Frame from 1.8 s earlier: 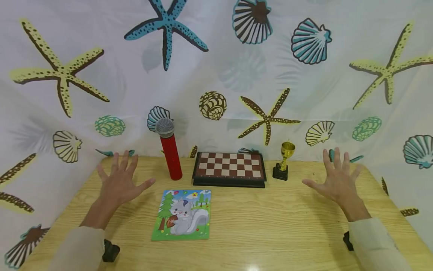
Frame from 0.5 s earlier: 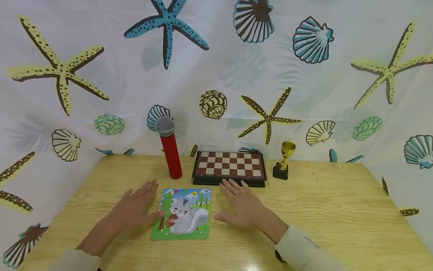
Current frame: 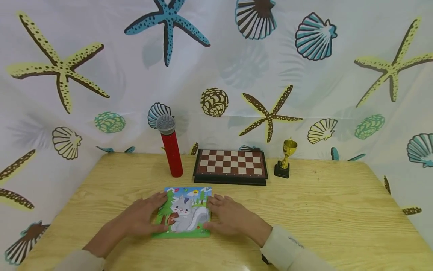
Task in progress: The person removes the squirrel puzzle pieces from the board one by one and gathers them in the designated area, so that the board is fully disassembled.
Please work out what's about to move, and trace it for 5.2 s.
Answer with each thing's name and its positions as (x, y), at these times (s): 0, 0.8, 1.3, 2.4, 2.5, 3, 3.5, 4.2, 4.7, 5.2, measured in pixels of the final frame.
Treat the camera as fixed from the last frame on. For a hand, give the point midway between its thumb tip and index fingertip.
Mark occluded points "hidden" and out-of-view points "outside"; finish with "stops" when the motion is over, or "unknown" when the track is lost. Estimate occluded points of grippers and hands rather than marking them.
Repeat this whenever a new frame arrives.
squirrel puzzle board: (183, 212) (206, 214) (224, 213) (228, 213) stops
puzzle piece with sun and small trees: (200, 196) (222, 199) (239, 198) (242, 197) (242, 197) (242, 197) (241, 197) (242, 196) (267, 196) (296, 195)
puzzle piece with blue sky and cloud: (187, 194) (208, 196) (224, 195) stops
puzzle piece with green treetop: (171, 197) (193, 199) (210, 198) stops
puzzle piece with squirrel tail: (199, 212) (221, 215) (239, 213) (243, 213) stops
puzzle piece with squirrel head and body: (185, 210) (207, 212) (224, 211) hidden hidden hidden hidden hidden hidden hidden
puzzle piece with greenery and squirrel cheek: (170, 211) (193, 213) (210, 211) hidden hidden hidden hidden hidden hidden hidden
left hand: (163, 203) (182, 206) (198, 205) (227, 210) (226, 211) unknown
right hand: (195, 205) (216, 208) unknown

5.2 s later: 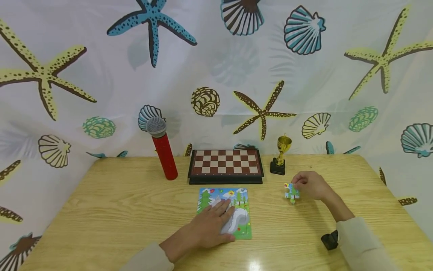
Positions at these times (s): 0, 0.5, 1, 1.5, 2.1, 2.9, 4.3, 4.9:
puzzle piece with sun and small trees: (292, 193) (304, 195) stops
puzzle piece with blue sky and cloud: (223, 195) (223, 195) (223, 195) (223, 195) (223, 195) (223, 195) (243, 195) (276, 193)
right hand: (274, 180) (286, 183) (289, 185) (272, 183) (231, 186) (217, 189) (235, 184) (265, 183)

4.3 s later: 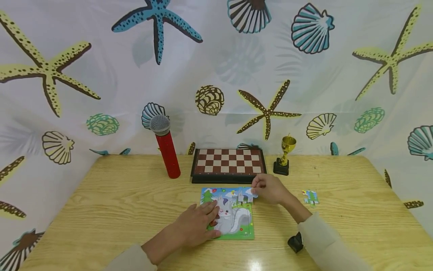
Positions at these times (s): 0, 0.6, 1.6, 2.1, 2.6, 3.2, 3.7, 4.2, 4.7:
puzzle piece with blue sky and cloud: (246, 195) (280, 193) (291, 197) stops
puzzle piece with green treetop: (210, 196) (210, 196) (210, 196) (210, 196) (210, 196) (210, 198) (211, 197) (221, 195) (254, 194)
right hand: (238, 184) (268, 183) (271, 184) (238, 184) (211, 188) (206, 189) (206, 186) (217, 183) (245, 182)

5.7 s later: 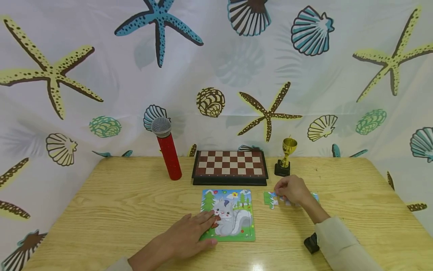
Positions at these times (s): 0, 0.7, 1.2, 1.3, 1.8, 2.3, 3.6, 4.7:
puzzle piece with squirrel tail: (242, 215) (242, 215) (242, 214) (242, 214) (241, 212) (255, 213) (314, 218) (315, 218)
left hand: (206, 219) (220, 225) unknown
right hand: (258, 185) (236, 196) (231, 200) (231, 199) (232, 197) (246, 196) (297, 203) (287, 197)

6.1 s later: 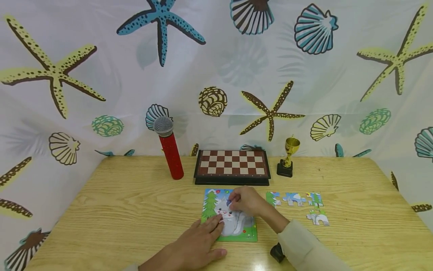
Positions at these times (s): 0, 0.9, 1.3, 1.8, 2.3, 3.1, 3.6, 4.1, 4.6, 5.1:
puzzle piece with squirrel head and body: (230, 212) (236, 209) (260, 208) (283, 211) (296, 216) stops
right hand: (217, 197) (226, 192) (246, 190) (266, 192) (275, 197) (271, 194) (245, 193) (215, 198) (209, 201) (208, 199)

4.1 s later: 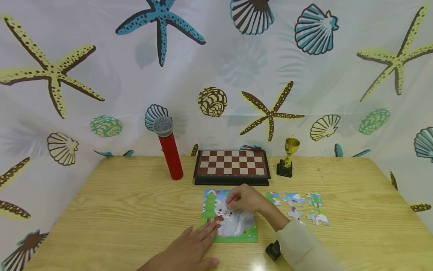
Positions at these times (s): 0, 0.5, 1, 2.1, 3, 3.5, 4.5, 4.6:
puzzle piece with greenery and squirrel cheek: (215, 213) (215, 213) (215, 213) (239, 210) (275, 216) (276, 217) hidden hidden
right hand: (215, 198) (209, 201) (208, 200) (230, 196) (261, 201) (261, 203) (233, 209) (231, 210)

